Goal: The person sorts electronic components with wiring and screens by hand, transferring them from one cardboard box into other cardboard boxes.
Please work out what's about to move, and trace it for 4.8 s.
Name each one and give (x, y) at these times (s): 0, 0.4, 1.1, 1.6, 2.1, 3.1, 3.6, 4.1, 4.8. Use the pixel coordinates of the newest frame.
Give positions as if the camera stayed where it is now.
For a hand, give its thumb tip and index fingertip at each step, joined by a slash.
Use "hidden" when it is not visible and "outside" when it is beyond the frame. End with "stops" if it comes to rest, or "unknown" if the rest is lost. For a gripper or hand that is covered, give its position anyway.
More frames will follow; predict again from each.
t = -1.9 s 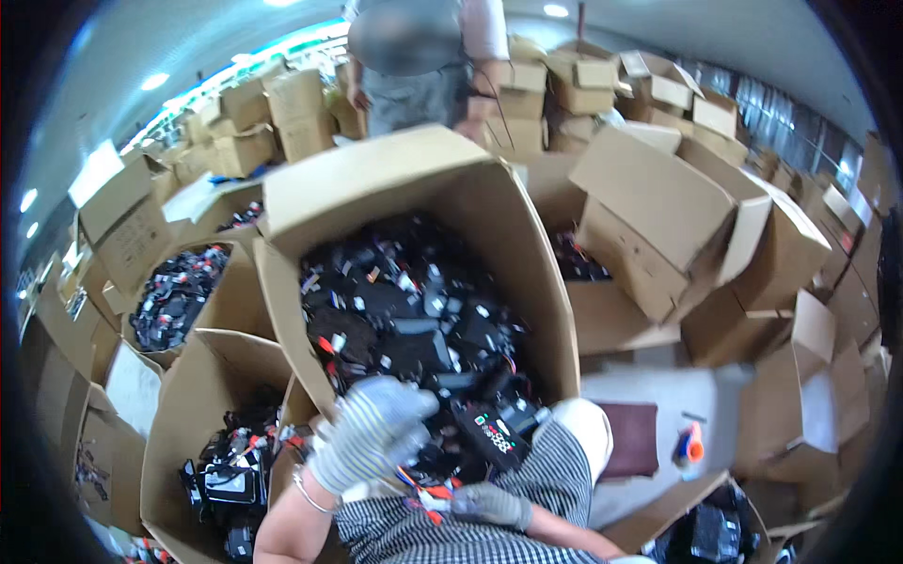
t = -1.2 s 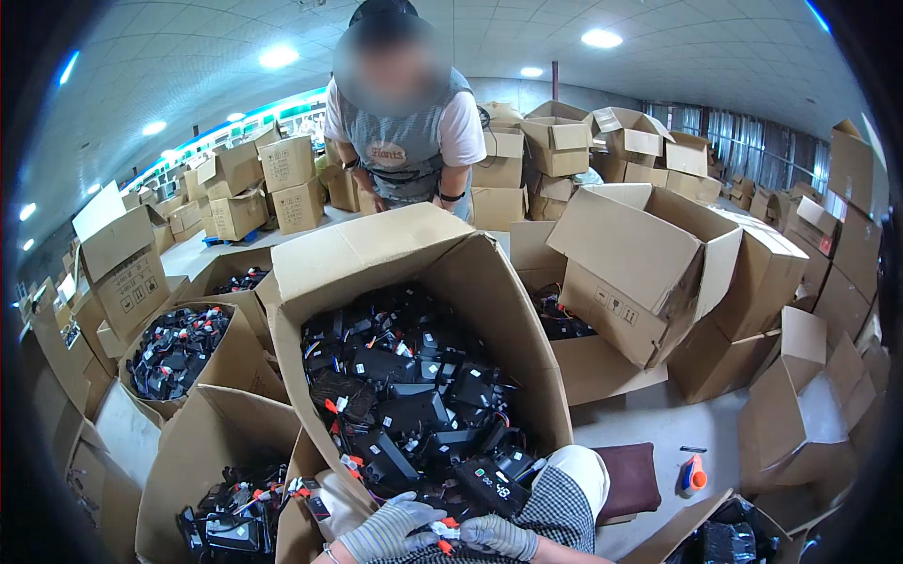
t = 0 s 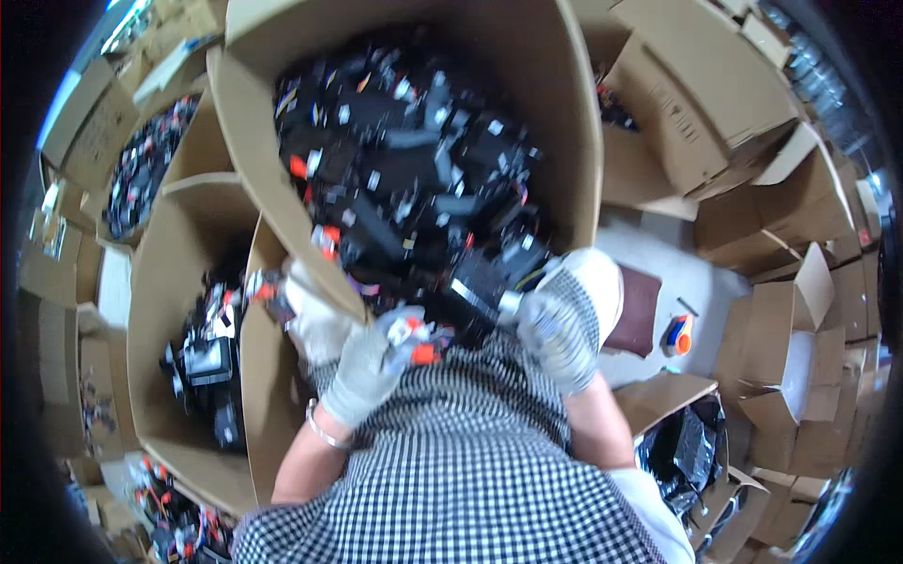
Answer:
white test plug with multicolored wires: (509, 303) (438, 336) (443, 396) (432, 386) (429, 393) (463, 293) (477, 252) (482, 275) (443, 276)
black display unit with wire harness: (478, 293) (488, 280) (491, 300) (492, 295) (492, 298) (319, 379) hidden hidden hidden
black display unit with wire harness: hidden (427, 270) (432, 265) (428, 269) (436, 263) (375, 399) hidden hidden hidden
black display unit with wire harness: hidden hidden hidden hidden hidden hidden (473, 227) (477, 205) (452, 225)
left hand: (416, 342)/(417, 318) (416, 342)/(423, 307) (418, 397)/(418, 364) (416, 394)/(417, 358) (420, 403)/(420, 370) (197, 450)/(229, 453) (339, 357)/(340, 346) (393, 367)/(401, 348) (427, 378)/(437, 347)
right hand: (515, 315)/(501, 322) (452, 336)/(445, 356) (456, 387)/(457, 414) (441, 382)/(438, 402) (433, 390)/(434, 409) (437, 230)/(431, 230) (483, 251)/(474, 258) (496, 295)/(470, 309) (465, 293)/(438, 303)

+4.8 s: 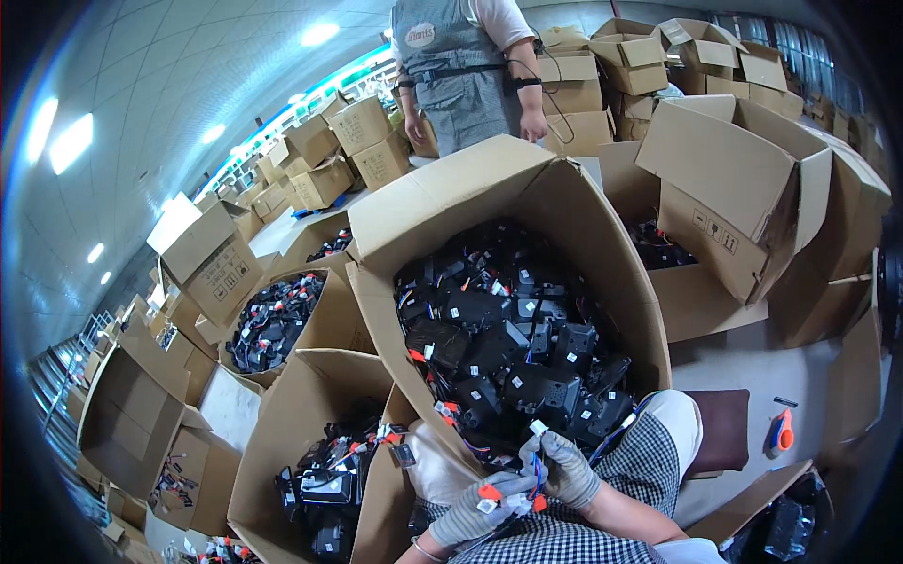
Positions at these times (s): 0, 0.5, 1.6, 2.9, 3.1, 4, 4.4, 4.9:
white test plug with multicolored wires: (538, 427) (521, 445) (518, 457) (505, 523) (485, 536) (474, 535) (529, 508) (543, 422)
black display unit with wire harness: (542, 391) (547, 390) (603, 446) (606, 437) (611, 387) (552, 487) (480, 534) (480, 532)
left hand: (523, 501)/(534, 480) (504, 500)/(510, 482) (490, 467)/(487, 452) (503, 528)/(505, 507) (492, 535)/(489, 519) (476, 538)/(475, 516) (461, 539)/(457, 522) (456, 498)/(455, 484)
right hand: (554, 438)/(534, 448) (532, 454)/(511, 462) (529, 457)/(523, 476) (619, 447)/(623, 437) (642, 390)/(639, 386) (520, 546)/(508, 529) (545, 514)/(543, 504) (544, 439)/(534, 439)

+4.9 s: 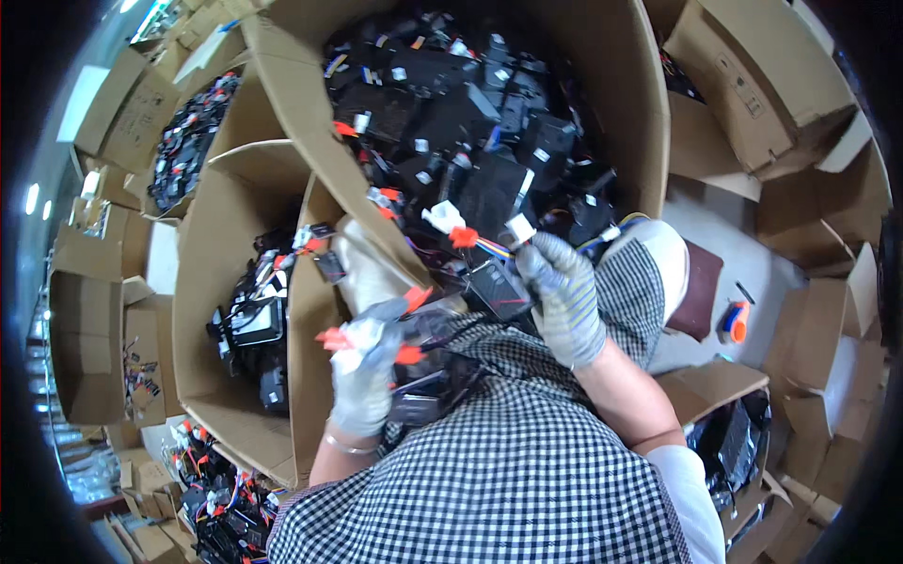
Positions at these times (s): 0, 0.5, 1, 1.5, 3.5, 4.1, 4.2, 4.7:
white test plug with multicolored wires: (519, 228) (487, 287) (454, 307) (451, 345) (480, 303) (510, 277) (496, 283) (482, 316)
black display unit with wire harness: (430, 386) (435, 371) (453, 352) (457, 373) hidden hidden hidden hidden
black display unit with film-covered screen: (494, 197) (483, 234) (506, 243) (512, 249) hidden hidden hidden hidden
black display unit with film-covered screen: hidden hidden hidden hidden hidden (443, 312) (444, 314) (486, 267)
left hand: (395, 336)/(392, 314) (396, 281)/(406, 266) (439, 317)/(437, 296) (446, 351)/(447, 342) (402, 289)/(412, 288) (300, 293)/(353, 228) (317, 301)/(363, 234) (449, 330)/(461, 309)
right hand: (521, 256)/(503, 252) (488, 305)/(478, 302) (471, 295)/(470, 329) (461, 342)/(453, 363) (486, 310)/(484, 308) (514, 284)/(525, 284) (504, 285)/(512, 283) (499, 315)/(489, 321)

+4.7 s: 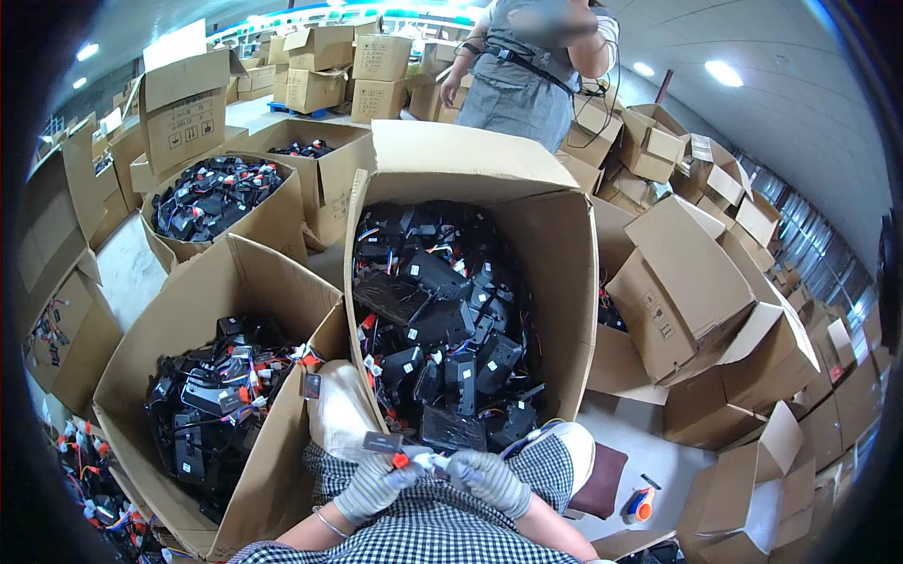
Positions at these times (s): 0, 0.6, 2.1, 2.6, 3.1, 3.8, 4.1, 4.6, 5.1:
white test plug with multicolored wires: (440, 462) (441, 479) (428, 474) (447, 402) (450, 436) (545, 397) (580, 380) (436, 412) (416, 467)
black display unit with film-covered screen: (453, 429) (458, 422) (456, 425) (448, 442) (419, 449) (448, 447) (445, 448) (449, 443) (453, 438)
left hand: (416, 466)/(424, 455) (412, 484)/(431, 469) (407, 488)/(409, 470) (347, 470)/(350, 470) (405, 439)/(415, 435) (350, 400)/(379, 395) (354, 415)/(368, 408) (412, 420)/(410, 403) (385, 469)/(390, 455)
right hand: (457, 462)/(442, 469) (457, 471)/(444, 491) (454, 470)/(439, 481) (441, 430)/(442, 426) (461, 441)/(466, 436) (455, 439)/(454, 429) (573, 389)/(554, 397) (455, 413)/(437, 433) (437, 462)/(429, 480)

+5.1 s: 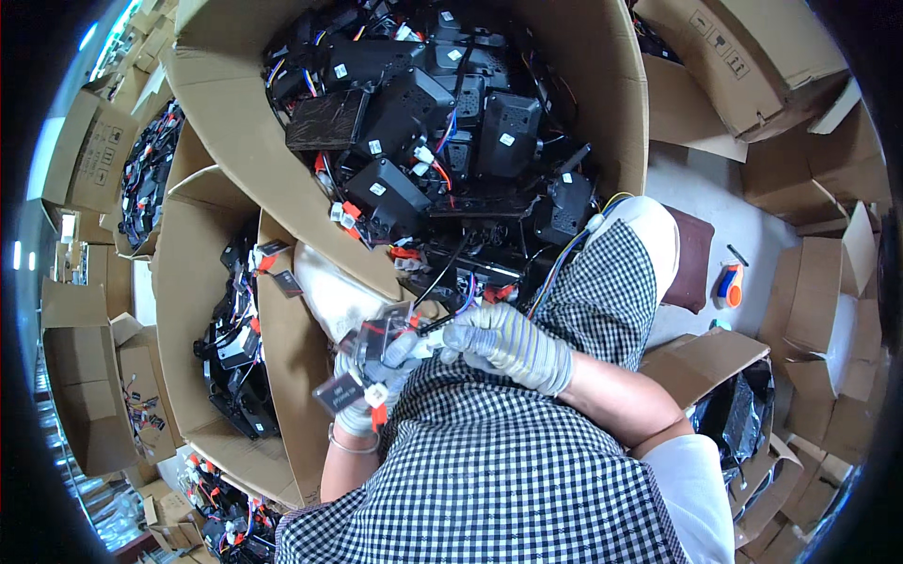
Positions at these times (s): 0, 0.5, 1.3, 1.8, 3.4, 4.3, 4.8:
white test plug with multicolored wires: (435, 340) (438, 369) (477, 174) hidden (487, 192) (482, 203) (480, 196)
black display unit with tagged wire harness: (483, 206) (479, 211) (464, 230) (474, 231) (216, 330) hidden hidden
left hand: (405, 348)/(404, 329) (437, 377)/(443, 352) (445, 389)/(441, 353) (412, 302)/(419, 271) (192, 311)/(164, 284) (438, 246)/(455, 178) (471, 278)/(484, 269)
right hand: (451, 334)/(451, 360) (446, 372)/(454, 386) (489, 189)/(481, 202) (458, 191)/(458, 193) (485, 195)/(485, 201) (483, 207)/(487, 205) (487, 204)/(471, 213)

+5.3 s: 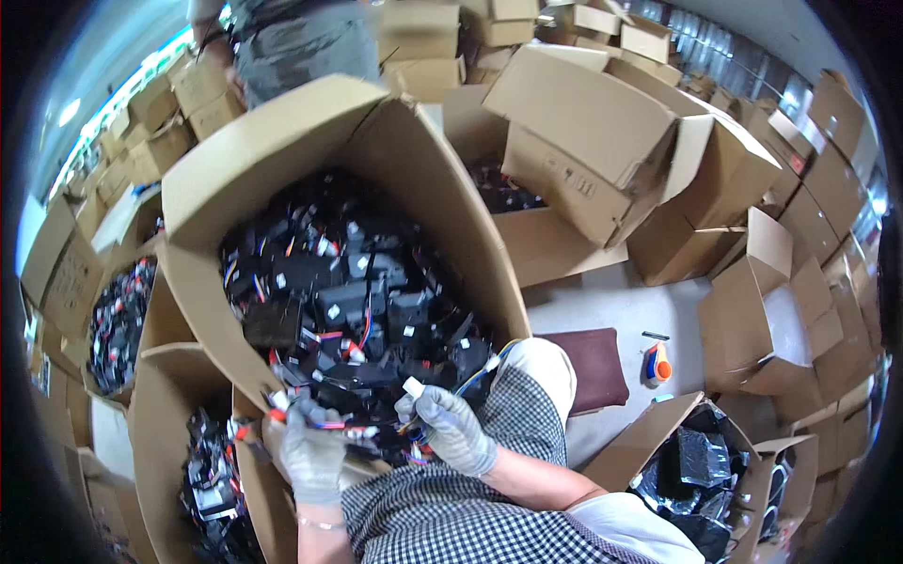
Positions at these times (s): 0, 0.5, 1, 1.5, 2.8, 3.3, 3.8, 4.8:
white test plug with multicolored wires: (413, 386) (399, 339) (449, 395) (395, 470) (363, 381) (369, 381) (376, 382) (381, 438)
black display unit with tagged wire harness: (388, 437) (358, 424) (412, 425) (429, 417) (433, 401) (439, 437) (440, 440) (434, 404)
black display unit with white sticker: (346, 302) (346, 302) (346, 302) (346, 302) (346, 302) (346, 302) (341, 339) (378, 358)
left hand: (299, 410)/(305, 396) (224, 445)/(235, 396) (351, 464)/(356, 448) (385, 482)/(382, 467) (387, 495)/(391, 481) (367, 488)/(386, 479) (361, 469)/(367, 454) (384, 444)/(375, 422)
right hand: (423, 402)/(405, 408) (411, 358)/(389, 363) (465, 409)/(447, 421) (407, 475)/(410, 478) (368, 380)/(376, 378) (387, 387)/(389, 382) (378, 391)/(379, 387) (392, 434)/(398, 458)

